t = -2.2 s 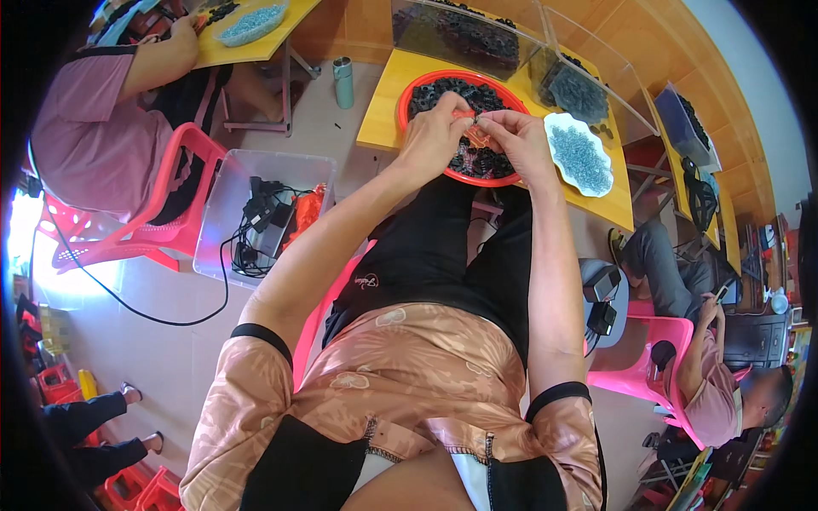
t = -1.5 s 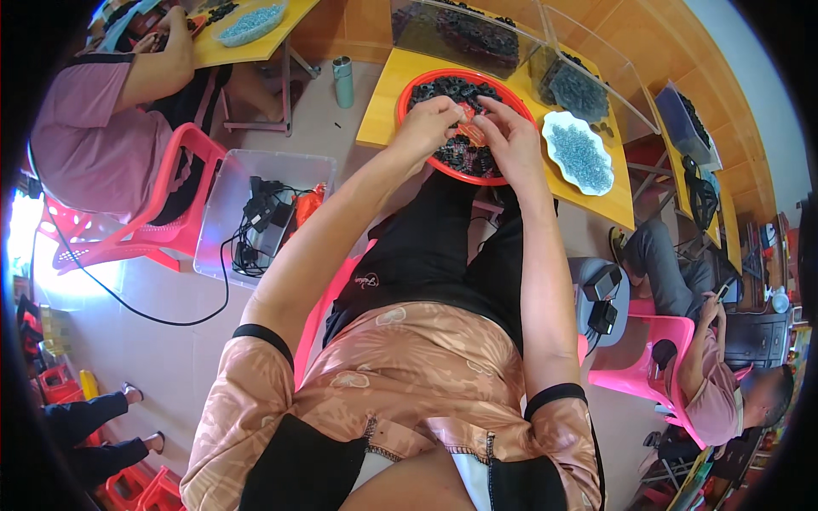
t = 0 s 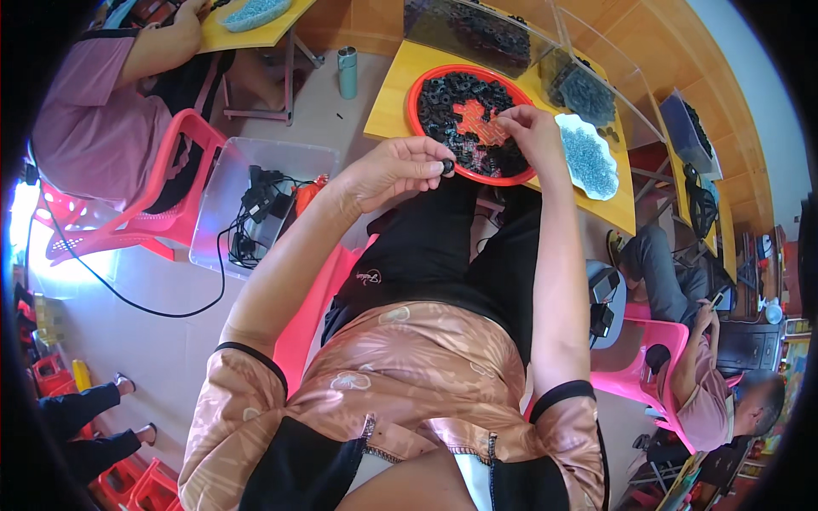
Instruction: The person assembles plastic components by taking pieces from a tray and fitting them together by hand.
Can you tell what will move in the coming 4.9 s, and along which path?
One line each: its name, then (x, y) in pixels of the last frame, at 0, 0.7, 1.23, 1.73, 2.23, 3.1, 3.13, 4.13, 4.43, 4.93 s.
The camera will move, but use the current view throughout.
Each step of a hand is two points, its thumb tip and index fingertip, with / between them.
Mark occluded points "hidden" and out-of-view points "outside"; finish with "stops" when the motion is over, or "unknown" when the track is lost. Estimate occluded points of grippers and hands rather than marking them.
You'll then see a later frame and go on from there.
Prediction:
left hand: (438, 166)/(449, 158) (428, 158)/(436, 149) (431, 160)/(438, 150) (434, 163)/(438, 154) (437, 166)/(442, 161) (444, 181)/(451, 178) (445, 180)/(452, 177) (431, 160)/(431, 146) (432, 162)/(432, 151) (434, 155)/(435, 142)
right hand: (500, 121)/(503, 120) (494, 134)/(494, 131) (486, 136)/(483, 129) (453, 165)/(449, 148) (458, 167)/(460, 148) (464, 181)/(462, 170) (463, 183)/(462, 172) (569, 73)/(568, 70) (473, 115)/(473, 109) (471, 117)/(480, 114)

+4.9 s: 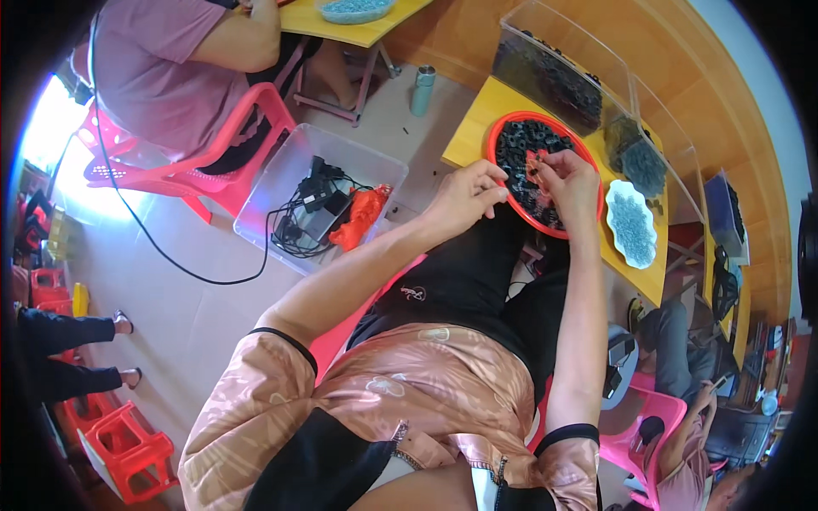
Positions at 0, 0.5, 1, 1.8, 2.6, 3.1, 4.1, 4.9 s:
small black plastic piece: hidden hidden hidden (496, 187) (498, 191) (505, 199) stops
right hand: (540, 165)/(548, 164) (536, 156)/(535, 148) (545, 162)/(542, 155) (512, 195)/(519, 180) (559, 172)/(560, 171) (514, 209)/(516, 207) (550, 170)/(560, 172) (514, 210)/(515, 193)

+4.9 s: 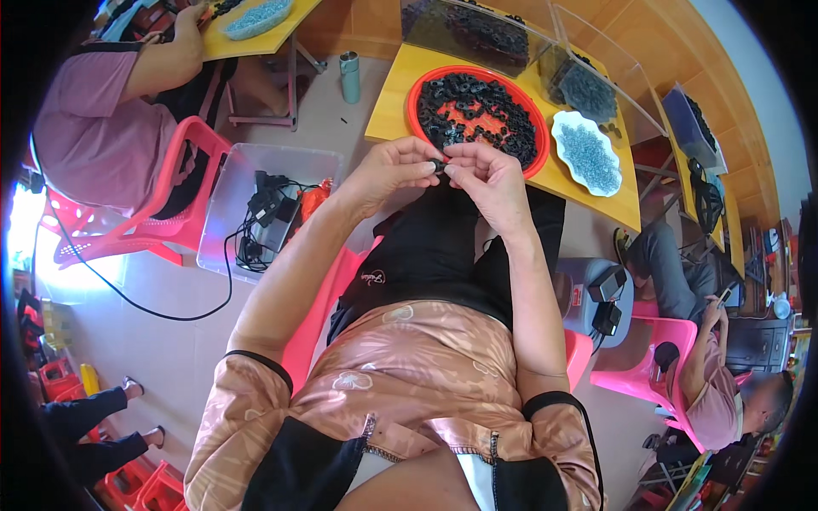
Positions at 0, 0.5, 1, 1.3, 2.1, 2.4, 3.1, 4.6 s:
left hand: (433, 165)/(437, 157) (436, 169)/(442, 165) (434, 172)/(438, 167) (442, 181)/(449, 174) (443, 171)/(446, 162) (441, 168)/(444, 161) (436, 161)/(437, 157) (426, 154)/(428, 147)
right hand: (451, 168)/(448, 151) (452, 174)/(447, 170) (450, 180)/(446, 178) (453, 185)/(453, 185) (545, 79)/(549, 78) (469, 118)/(480, 113) (487, 139)/(488, 135) (480, 134)/(487, 133)

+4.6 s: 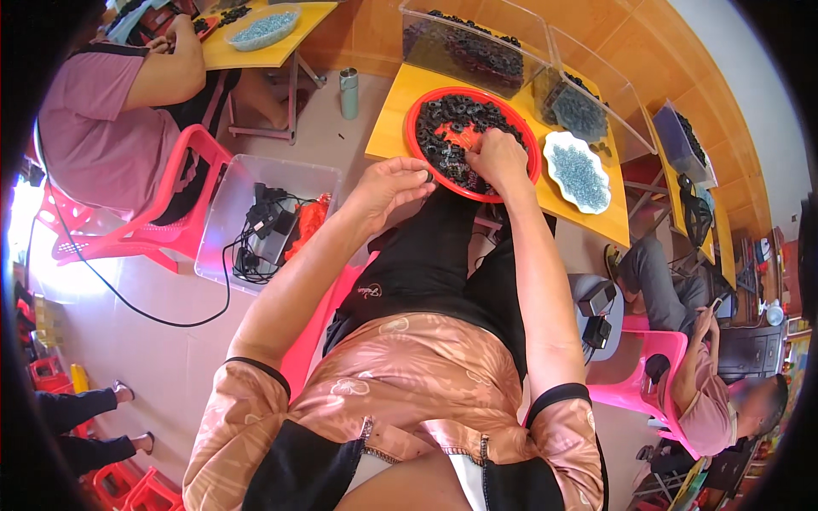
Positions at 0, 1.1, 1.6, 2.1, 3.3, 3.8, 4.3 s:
right hand: (475, 154)/(481, 152) (441, 193)/(444, 183) (505, 144)/(505, 144) (484, 150)/(487, 142) (448, 182)/(454, 163) (451, 180)/(464, 168) (449, 182)/(467, 171)

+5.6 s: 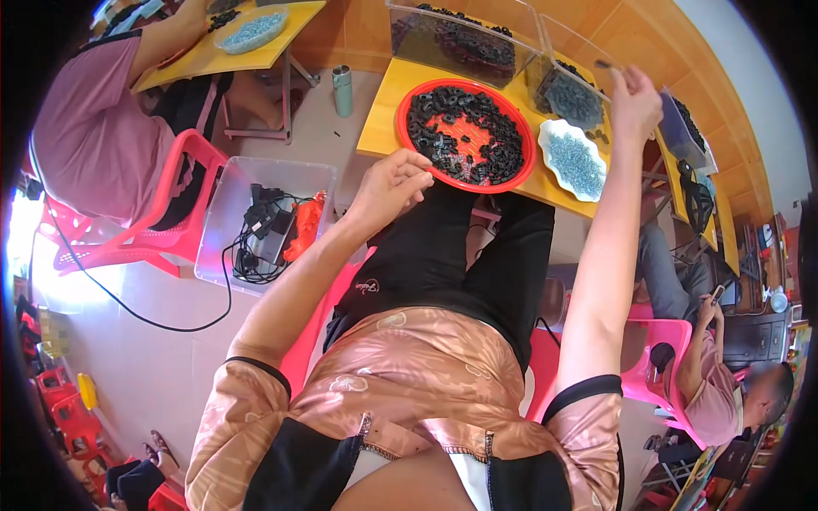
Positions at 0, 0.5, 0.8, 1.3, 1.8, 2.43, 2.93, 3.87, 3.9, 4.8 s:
small black plastic piece: hidden hidden hidden hidden (429, 147) (435, 169) (433, 179) (423, 173) (424, 173) (429, 183)
left hand: (427, 177)/(428, 169) (421, 174)/(423, 168) (422, 174)/(423, 169) (423, 172)/(422, 167) (429, 156)/(428, 151) (429, 170)/(432, 163) (427, 179)/(431, 170) (417, 172)/(423, 159) (418, 172)/(423, 158) (421, 182)/(427, 172)
right hand: (611, 70)/(620, 71) (440, 135)/(431, 123) (465, 134)/(461, 128) (467, 131)/(475, 128) (445, 154)/(448, 142) (494, 142)/(495, 133) (499, 141)/(501, 138) (472, 141)/(474, 139) (472, 143)/(473, 140) (437, 190)/(437, 170)

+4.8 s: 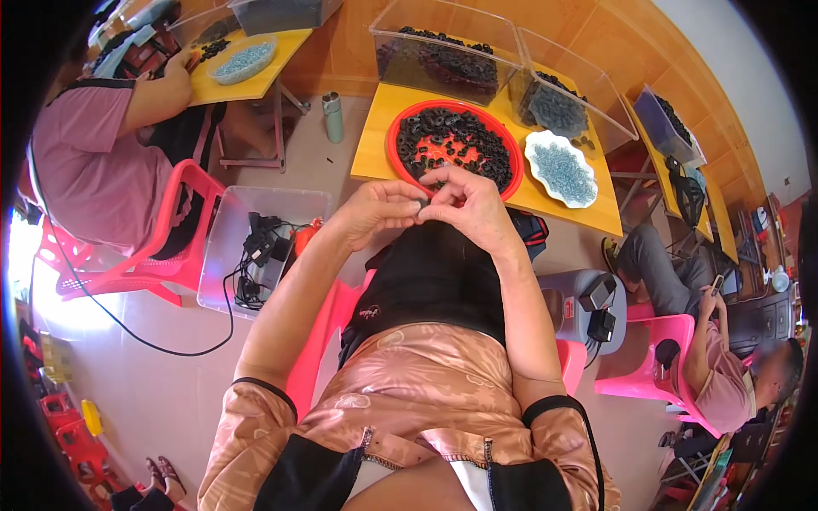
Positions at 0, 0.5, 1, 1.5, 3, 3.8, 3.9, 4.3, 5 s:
small black plastic piece: (422, 203) (420, 197) (413, 189) (411, 190) (411, 186) (415, 184) stops
left hand: (414, 202)/(419, 193) (410, 195)/(417, 189) (403, 187)/(407, 182) (400, 187)/(406, 180) (399, 181)/(413, 185) (404, 182)/(412, 177) (405, 185)/(411, 178) (406, 185)/(410, 176) (411, 191)/(415, 185)
right hand: (429, 209)/(428, 190) (466, 152)/(471, 150) (448, 155)/(459, 148) (449, 161)/(446, 151) (421, 191)/(416, 178) (436, 188)/(433, 182) (433, 191)/(428, 187) (431, 190)/(425, 189) (425, 196)/(420, 196)

